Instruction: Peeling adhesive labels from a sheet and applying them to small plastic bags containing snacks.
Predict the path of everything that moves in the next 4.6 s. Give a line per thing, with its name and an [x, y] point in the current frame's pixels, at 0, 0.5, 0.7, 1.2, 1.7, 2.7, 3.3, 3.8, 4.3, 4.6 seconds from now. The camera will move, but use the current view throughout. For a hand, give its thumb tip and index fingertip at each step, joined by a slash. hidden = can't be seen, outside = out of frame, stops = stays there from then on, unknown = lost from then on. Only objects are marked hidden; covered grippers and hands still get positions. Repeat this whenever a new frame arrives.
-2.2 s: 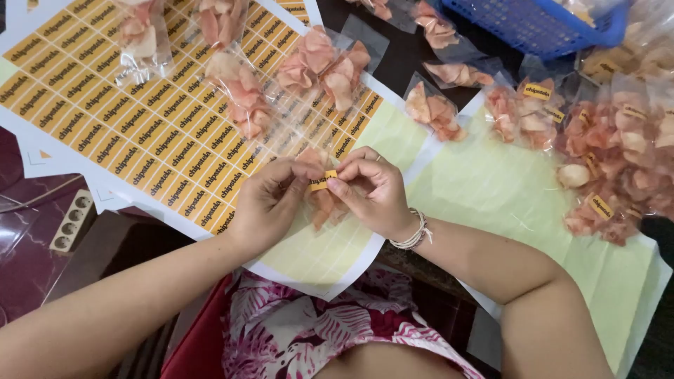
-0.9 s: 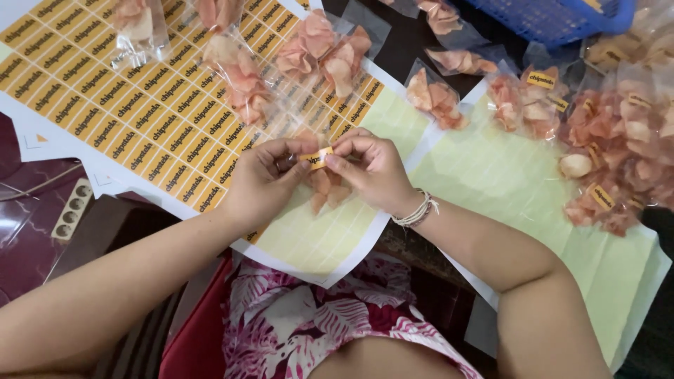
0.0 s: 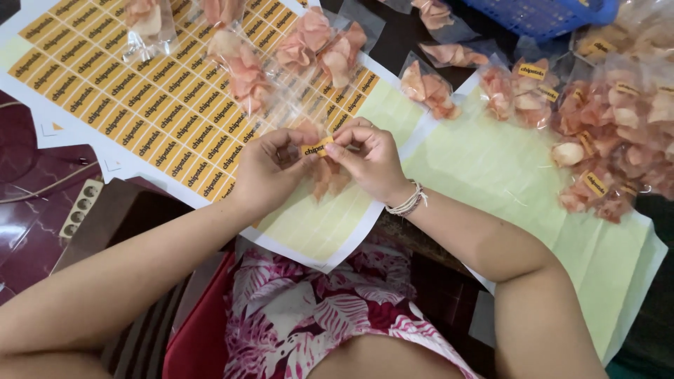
small clear bag of pink chips: [321, 160] [320, 157] [317, 159] [315, 161] [316, 164] [313, 161] [313, 167] stops
yellow adhesive brand label: [317, 148] [316, 145] [315, 147] [311, 151] [312, 152] [313, 154] [316, 164] stops
left hand: [317, 158]/[314, 142] [319, 152]/[317, 135] [320, 153]/[313, 142] [327, 153]/[316, 145] [324, 154]/[313, 145] [302, 154]/[263, 102] [314, 158]/[276, 103] [312, 155]/[288, 116] [301, 155]/[286, 122] [307, 157]/[292, 125]
right hand: [326, 145]/[333, 156] [325, 145]/[330, 151] [327, 146]/[332, 150] [322, 153]/[330, 157] [322, 156]/[328, 159] [324, 151]/[336, 128] [317, 159]/[323, 132] [317, 151]/[318, 131] [320, 148]/[315, 129] [316, 153]/[312, 129]

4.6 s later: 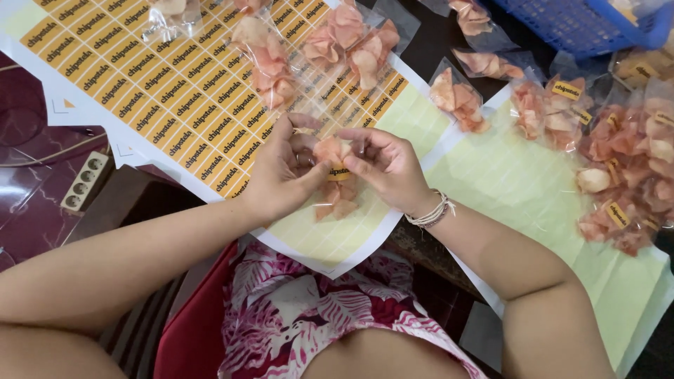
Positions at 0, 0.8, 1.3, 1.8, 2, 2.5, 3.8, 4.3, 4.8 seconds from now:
small clear bag of pink chips: [334, 177] [335, 177] [333, 177] [334, 175] [335, 173] [337, 171] [335, 166] stops
yellow adhesive brand label: [337, 172] [339, 171] [339, 173] [339, 172] [338, 167] [339, 165] [334, 160] stops
left hand: [329, 162]/[317, 127] [335, 162]/[322, 127] [337, 166]/[319, 129] [337, 161]/[320, 127] [332, 159]/[322, 127] [330, 157]/[325, 121] [329, 172]/[329, 117] [339, 171]/[325, 119] [338, 165]/[329, 114]
right hand: [341, 160]/[338, 134] [343, 155]/[338, 136] [346, 157]/[340, 135] [342, 160]/[340, 136] [344, 157]/[342, 135] [349, 153]/[344, 134] [346, 160]/[345, 116] [341, 182]/[343, 115] [342, 163]/[346, 115]

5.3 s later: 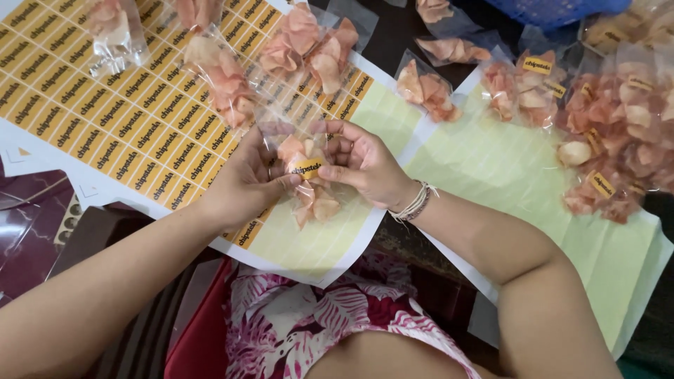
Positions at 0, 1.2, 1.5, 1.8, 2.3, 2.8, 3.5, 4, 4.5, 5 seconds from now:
small clear bag of pink chips: [307, 176] [308, 189] [310, 188] [310, 189] [310, 193] [312, 192] [309, 195] [314, 189] [313, 193] [315, 186]
yellow adhesive brand label: [306, 168] [311, 188] [311, 185] [310, 184] [313, 192] [314, 188] [312, 193] [314, 187] [312, 194] [315, 182]
left hand: [301, 179]/[294, 132] [304, 185]/[293, 147] [298, 182]/[291, 143] [292, 181]/[288, 141] [307, 187]/[286, 145] [301, 184]/[290, 144] [309, 185]/[295, 147] stops
right hand: [317, 172]/[314, 125] [316, 177]/[309, 146] [318, 171]/[310, 143] [320, 169]/[313, 144] [317, 180]/[310, 148] [319, 177]/[312, 146] [318, 177]/[308, 151] [324, 169]/[314, 145] [315, 184]/[308, 152] [320, 171]/[310, 141]

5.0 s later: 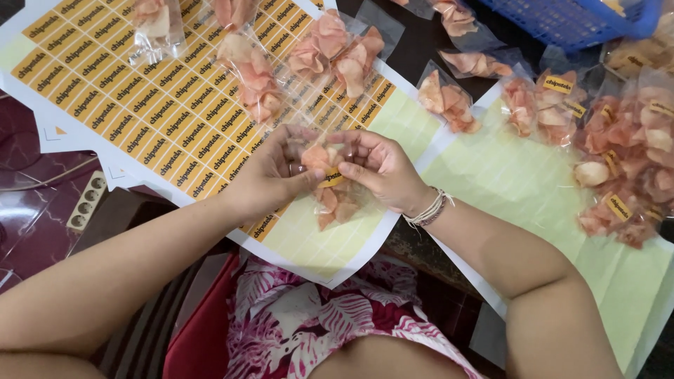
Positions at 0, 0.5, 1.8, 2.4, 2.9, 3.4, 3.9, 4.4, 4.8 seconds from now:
left hand: [321, 177]/[316, 139] [324, 177]/[317, 142] [326, 185]/[320, 145] [327, 185]/[326, 157] [329, 188]/[324, 158] [331, 191]/[322, 161] [333, 175]/[326, 153] [337, 192]/[322, 163] [332, 192]/[321, 163]
right hand: [336, 167]/[329, 138] [332, 176]/[325, 138] [335, 182]/[328, 142] [335, 183]/[329, 139] [329, 182]/[325, 134] [333, 180]/[327, 137] [335, 175]/[330, 135] [338, 179]/[332, 149] [334, 182]/[330, 147]

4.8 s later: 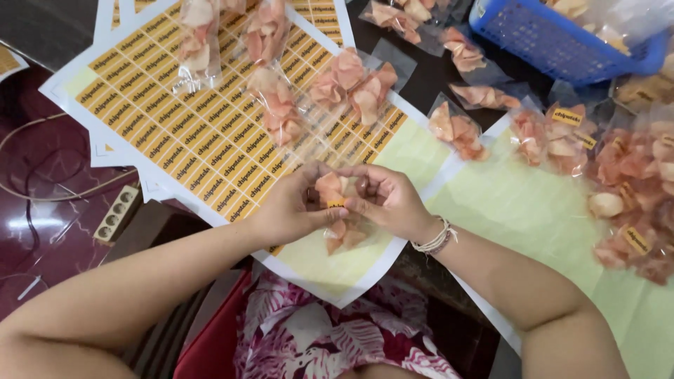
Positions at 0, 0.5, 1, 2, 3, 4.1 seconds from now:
right hand: [346, 202]/[343, 170] [346, 194]/[339, 169] [351, 183]/[340, 166] [343, 204]/[340, 166] [343, 204]/[338, 171] [348, 195]/[339, 166]

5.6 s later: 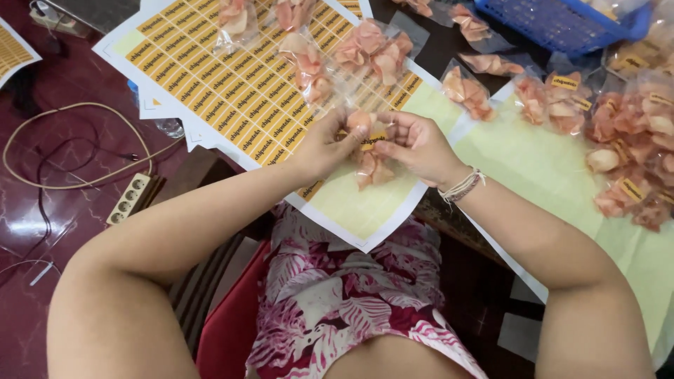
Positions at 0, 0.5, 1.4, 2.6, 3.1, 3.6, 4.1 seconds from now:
small clear bag of pink chips: [369, 145] [384, 147] hidden hidden hidden hidden hidden
yellow adhesive brand label: [374, 139] [389, 139] hidden hidden hidden hidden hidden
left hand: [365, 128]/[359, 126] [369, 149]/[366, 122] [368, 159]/[369, 149] [380, 166]/[382, 160] [494, 167]/[503, 160] [639, 150]/outside [599, 154]/[640, 105]
right hand: [374, 145]/[374, 120] [397, 145]/[398, 115] unknown

